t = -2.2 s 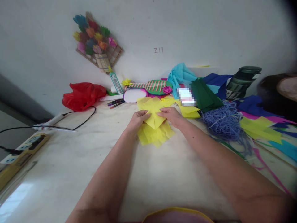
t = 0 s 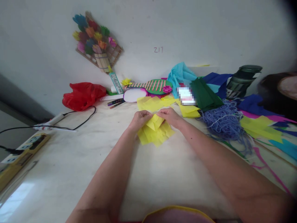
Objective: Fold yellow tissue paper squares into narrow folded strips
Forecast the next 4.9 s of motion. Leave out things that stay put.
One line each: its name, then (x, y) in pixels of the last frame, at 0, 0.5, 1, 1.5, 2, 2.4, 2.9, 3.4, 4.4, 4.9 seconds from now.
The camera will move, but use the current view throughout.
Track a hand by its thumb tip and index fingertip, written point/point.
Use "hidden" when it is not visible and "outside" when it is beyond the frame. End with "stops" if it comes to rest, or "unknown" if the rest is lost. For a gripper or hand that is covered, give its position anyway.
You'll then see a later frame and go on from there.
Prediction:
yellow tissue paper piece: (155, 122) (155, 123) (153, 118) (153, 119) (154, 116) (152, 115) (150, 116) (152, 113) stops
left hand: (153, 115)/(151, 118) (154, 115)/(151, 119) (144, 106)/(148, 111) (150, 112)/(148, 114) (152, 114)/(153, 111) (149, 113)/(149, 108) (149, 112)/(149, 107) (151, 113)/(152, 108) (154, 114)/(153, 111) (150, 111)/(151, 108)
right hand: (155, 114)/(158, 118) (155, 115)/(160, 119) (157, 111)/(158, 115) (157, 111)/(158, 114) (158, 109)/(158, 111) (156, 118)/(151, 108) (154, 119)/(149, 117) (153, 115)/(154, 115) (155, 113)/(156, 116) (156, 113)/(157, 114)

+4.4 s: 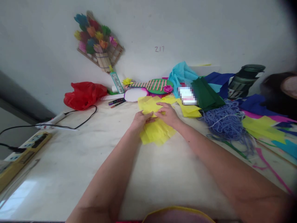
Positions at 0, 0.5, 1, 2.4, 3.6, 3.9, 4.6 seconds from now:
yellow tissue paper piece: (154, 112) (154, 111) (155, 111) (158, 114) (158, 115) (159, 117) (160, 117)
left hand: (155, 113)/(154, 110) (151, 111)/(152, 108) (151, 110)/(151, 108) (157, 113)/(156, 116) (155, 112)/(155, 118) (157, 115)/(155, 119) (161, 118)/(158, 122)
right hand: (156, 112)/(157, 115) (157, 112)/(158, 113) (159, 108)/(161, 104) (157, 110)/(161, 113) (157, 110)/(161, 113) (156, 110)/(163, 115) (157, 110)/(167, 114)

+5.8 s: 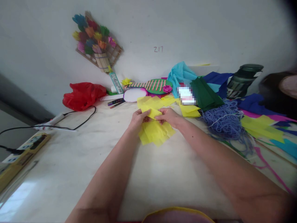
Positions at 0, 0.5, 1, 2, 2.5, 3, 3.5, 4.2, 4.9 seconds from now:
left hand: (151, 111)/(151, 112) (153, 112)/(152, 112) (152, 117)/(151, 114) (150, 115)/(151, 113) (150, 115)/(152, 112) (152, 114)/(153, 115) (155, 117)/(153, 119) (143, 107)/(144, 113) (148, 110)/(147, 115)
right hand: (154, 118)/(156, 116) (153, 115)/(157, 113) (155, 116)/(157, 114) (161, 112)/(159, 110) (157, 111)/(159, 110) (156, 112)/(157, 110) (156, 116)/(157, 117) (157, 111)/(160, 113) (157, 110)/(161, 114)

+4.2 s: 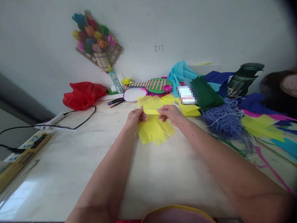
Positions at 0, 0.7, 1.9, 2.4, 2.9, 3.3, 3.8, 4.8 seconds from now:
left hand: (143, 106)/(143, 113) (148, 109)/(147, 114) (153, 113)/(151, 115) (147, 106)/(148, 111) (149, 107)/(148, 113) (151, 108)/(147, 114) (151, 106)/(148, 112) (157, 113)/(151, 117)
right hand: (157, 111)/(160, 113) (157, 109)/(161, 114) (153, 115)/(156, 119) (151, 116)/(154, 119) (153, 112)/(156, 116) (152, 114)/(155, 118) (152, 111)/(154, 116) (159, 107)/(162, 111)

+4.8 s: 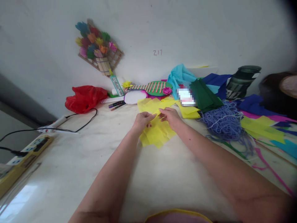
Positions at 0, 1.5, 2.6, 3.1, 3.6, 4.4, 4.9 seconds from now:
yellow tissue paper piece: (156, 117) (129, 116) stops
yellow tissue paper piece: hidden (156, 124) (152, 115) (152, 114) (153, 118) (155, 127) (155, 128)
left hand: (157, 115)/(151, 119) (148, 115)/(146, 114) (147, 113)/(144, 115) (146, 112)/(143, 115) unknown
right hand: (159, 109)/(163, 113) (166, 116)/(166, 118) (162, 110)/(163, 106) (160, 112)/(162, 113) (159, 114)/(161, 115) (159, 118)/(159, 117) (159, 119)/(159, 119)

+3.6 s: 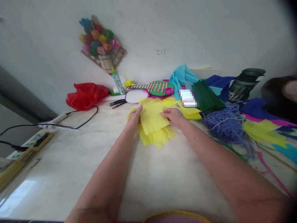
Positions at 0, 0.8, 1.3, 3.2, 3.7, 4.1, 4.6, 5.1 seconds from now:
yellow tissue paper piece: (154, 118) (156, 127) (156, 128) (149, 122) (154, 126) (149, 140) (142, 142) (139, 145)
green woven lute-shaped craft with paper flowers: (155, 87) (155, 87) (155, 87) (152, 86) (153, 83) (124, 95) (108, 99) (102, 103)
right hand: (160, 114)/(162, 115) (160, 118)/(160, 117) (160, 119)/(160, 118) (159, 92)/(159, 90) (162, 94)/(162, 93) (140, 101)/(141, 100) (124, 103)/(125, 103) (118, 105)/(118, 104)

